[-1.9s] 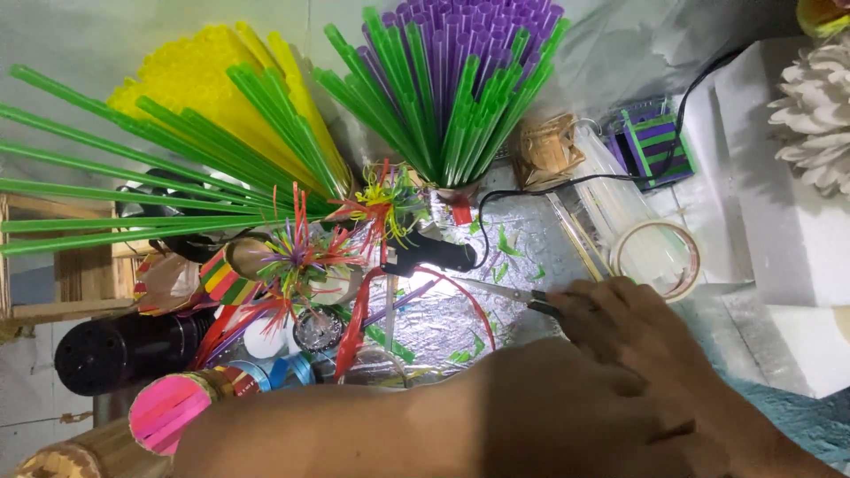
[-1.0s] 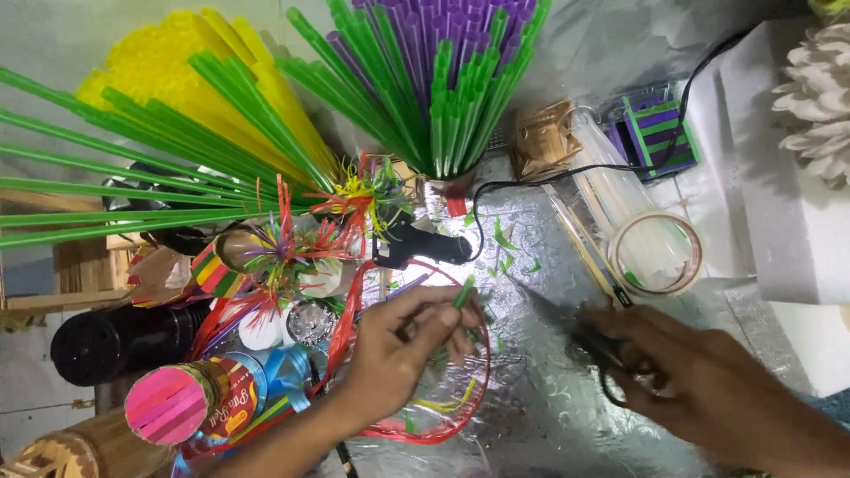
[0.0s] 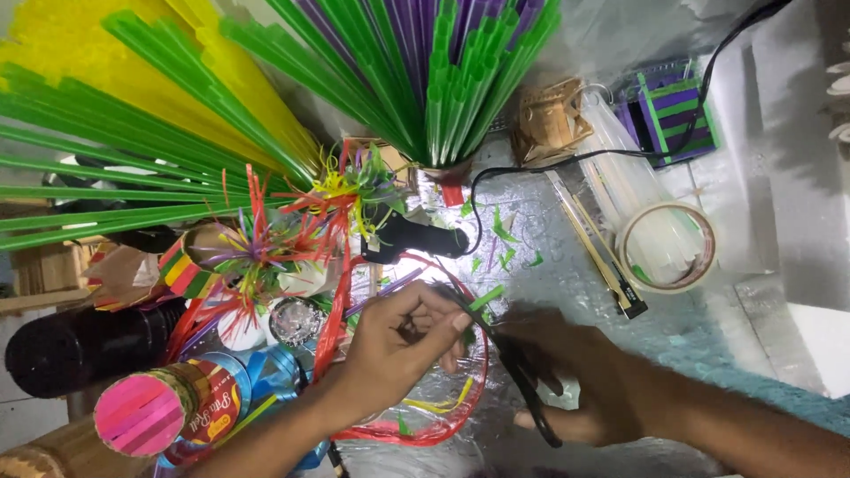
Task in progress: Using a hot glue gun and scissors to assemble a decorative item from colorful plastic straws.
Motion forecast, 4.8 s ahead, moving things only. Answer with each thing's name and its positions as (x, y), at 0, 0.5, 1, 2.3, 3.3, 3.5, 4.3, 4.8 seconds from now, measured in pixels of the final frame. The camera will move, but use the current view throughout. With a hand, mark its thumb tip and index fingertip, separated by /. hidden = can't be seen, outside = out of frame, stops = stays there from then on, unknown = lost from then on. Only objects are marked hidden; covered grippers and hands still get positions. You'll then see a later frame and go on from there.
black-handled scissors: (499, 341) (496, 340) (499, 339) (497, 345) (487, 347) (487, 347) (496, 344) (524, 296)
short green straw piece: (483, 300) (486, 303) (487, 297) (487, 296) (482, 318) (481, 317) (473, 324) (477, 311)
left hand: (464, 324)/(462, 325) (464, 325)/(458, 333) (466, 320)/(464, 328) (462, 325)/(485, 296) (463, 332)/(468, 326) (463, 331)/(466, 327) (450, 329)/(463, 321) (461, 312)/(472, 309)
right hand: (512, 424)/(492, 330) (512, 419)/(491, 327) (518, 413)/(492, 321) (513, 415)/(493, 329) (501, 413)/(481, 336) (501, 411)/(486, 331) (505, 395)/(481, 319) (524, 365)/(527, 283)

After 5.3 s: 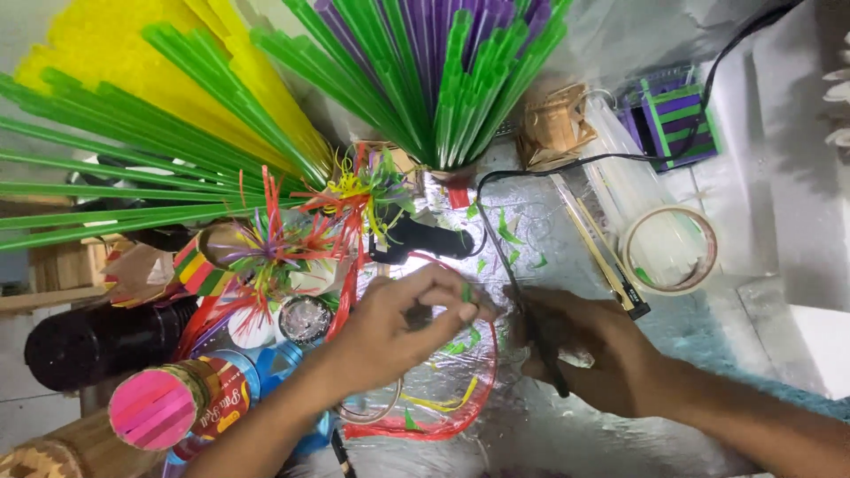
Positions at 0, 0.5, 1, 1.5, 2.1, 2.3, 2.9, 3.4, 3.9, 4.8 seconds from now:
black-handled scissors: (523, 303) (536, 305) (518, 338) (514, 350) stops
short green straw piece: (466, 292) (457, 268) (431, 251) (436, 259) (444, 263) (447, 264) (451, 265) stops
left hand: (470, 315)/(473, 308) (457, 269)/(473, 262) (432, 255)/(444, 244) (425, 254)/(442, 244) (438, 262)/(457, 250) (436, 262)/(464, 251) (448, 272)/(465, 256) (451, 274)/(464, 265) stops
right hand: (522, 370)/(516, 292) (523, 363)/(528, 289) (521, 389)/(513, 315) (523, 408)/(495, 328) (532, 410)/(499, 328) (535, 411)/(500, 332) (539, 410)/(495, 334) (539, 409)/(503, 332) stops

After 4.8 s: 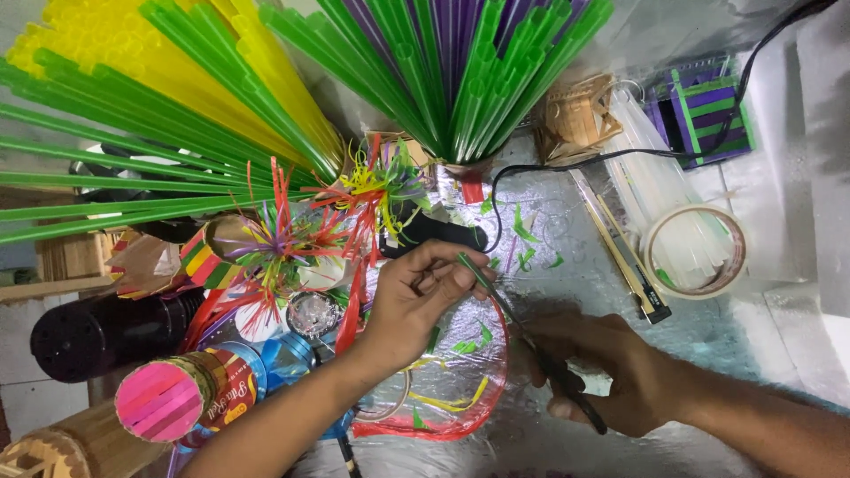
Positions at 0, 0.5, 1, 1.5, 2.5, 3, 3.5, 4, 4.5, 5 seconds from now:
black-handled scissors: (537, 351) (536, 351) (534, 351) (533, 349) (534, 350) (534, 350) (534, 349) (534, 349) (535, 350) (557, 337)
short green straw piece: (469, 264) (469, 267) (471, 266) (468, 266) (472, 269) (475, 274) (475, 276) (477, 278) (483, 283) (475, 256)
left hand: (470, 276)/(481, 264) (464, 270)/(478, 258) (467, 271)/(480, 266) (465, 271)/(478, 263) (473, 282)/(481, 271) (475, 286)/(480, 273) (479, 289)/(482, 283) (480, 290)/(481, 287) (489, 296)/(485, 293) (473, 274)/(477, 236)
right hand: (551, 409)/(517, 330) (553, 410)/(518, 330) (555, 411)/(513, 331) (549, 408)/(516, 329) (552, 408)/(510, 334) (552, 409)/(508, 334) (552, 409)/(509, 335) (547, 408)/(510, 330) (553, 411)/(508, 332) (545, 409)/(542, 320)

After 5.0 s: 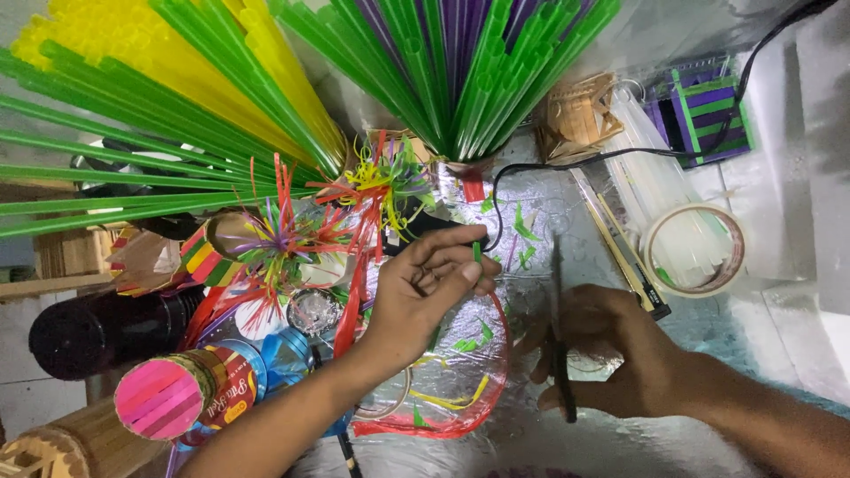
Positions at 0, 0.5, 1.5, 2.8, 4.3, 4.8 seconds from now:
black-handled scissors: (558, 335) (576, 288) (540, 324) (555, 308) (566, 299) (551, 311)
short green straw piece: (477, 254) (490, 275) (504, 316) (527, 310) (519, 292) (510, 292)
left hand: (474, 272)/(479, 234) (485, 286)/(495, 262) (515, 331)/(501, 326) (521, 330)/(525, 308) (503, 302)/(505, 290) (486, 292)/(494, 284)
right hand: (546, 407)/(543, 318) (566, 320)/(614, 324) (527, 320)/(524, 309) (531, 326)/(544, 315) (541, 306)/(545, 293) (547, 316)/(530, 264)

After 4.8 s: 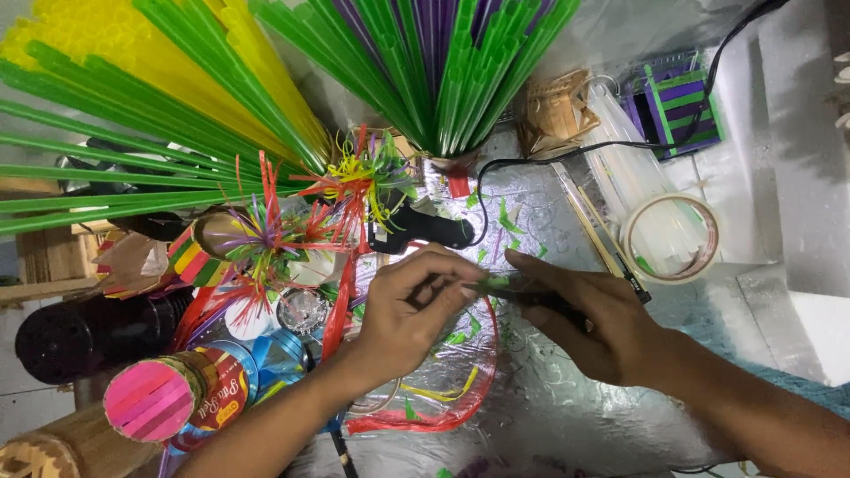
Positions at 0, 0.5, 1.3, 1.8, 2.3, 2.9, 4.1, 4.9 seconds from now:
black-handled scissors: (534, 300) (534, 309) (523, 299) (527, 303) (530, 301) (541, 308) (525, 311) (528, 317)
short green straw piece: (494, 283) (486, 285) (484, 283) (489, 283) (494, 304) (492, 281) (490, 297) (491, 305)
left hand: (472, 283)/(478, 275) (478, 288)/(478, 258) (482, 290)/(472, 291) (484, 288)/(485, 276) (480, 289)/(486, 285) (475, 290)/(476, 283) (483, 296)/(487, 301) (481, 299)/(493, 296)
right hand: (531, 305)/(513, 254) (525, 311)/(503, 295) (528, 305)/(493, 286) (526, 308)/(496, 274) (534, 307)/(491, 293) (537, 321)/(518, 246) (522, 319)/(497, 283) (523, 319)/(492, 294)

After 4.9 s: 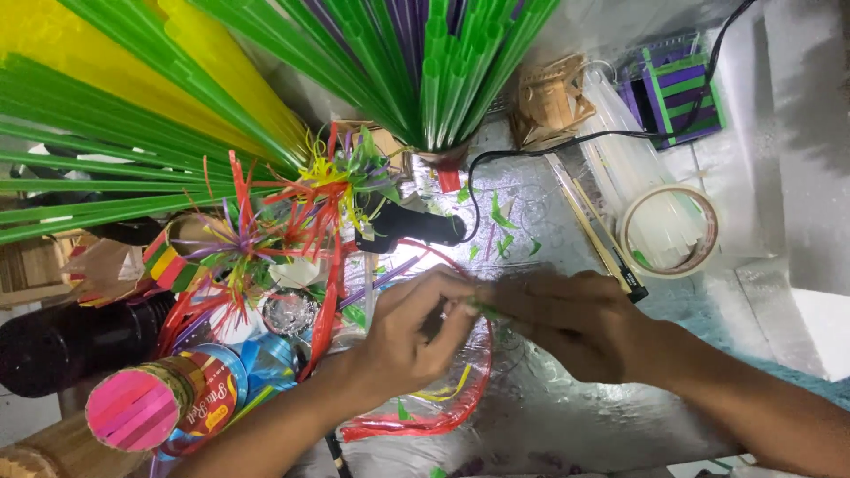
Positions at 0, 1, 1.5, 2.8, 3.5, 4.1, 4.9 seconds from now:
left hand: (471, 301)/(484, 297) (478, 308)/(474, 320) (472, 303)/(466, 315) (479, 303)/(465, 325) (470, 302)/(485, 292) (481, 305)/(482, 313) (480, 302)/(479, 310)
right hand: (515, 320)/(483, 296) (521, 306)/(487, 293) (514, 313)/(486, 290) (524, 304)/(487, 293) (512, 314)/(485, 289) (508, 310)/(491, 281) (504, 312)/(490, 276)

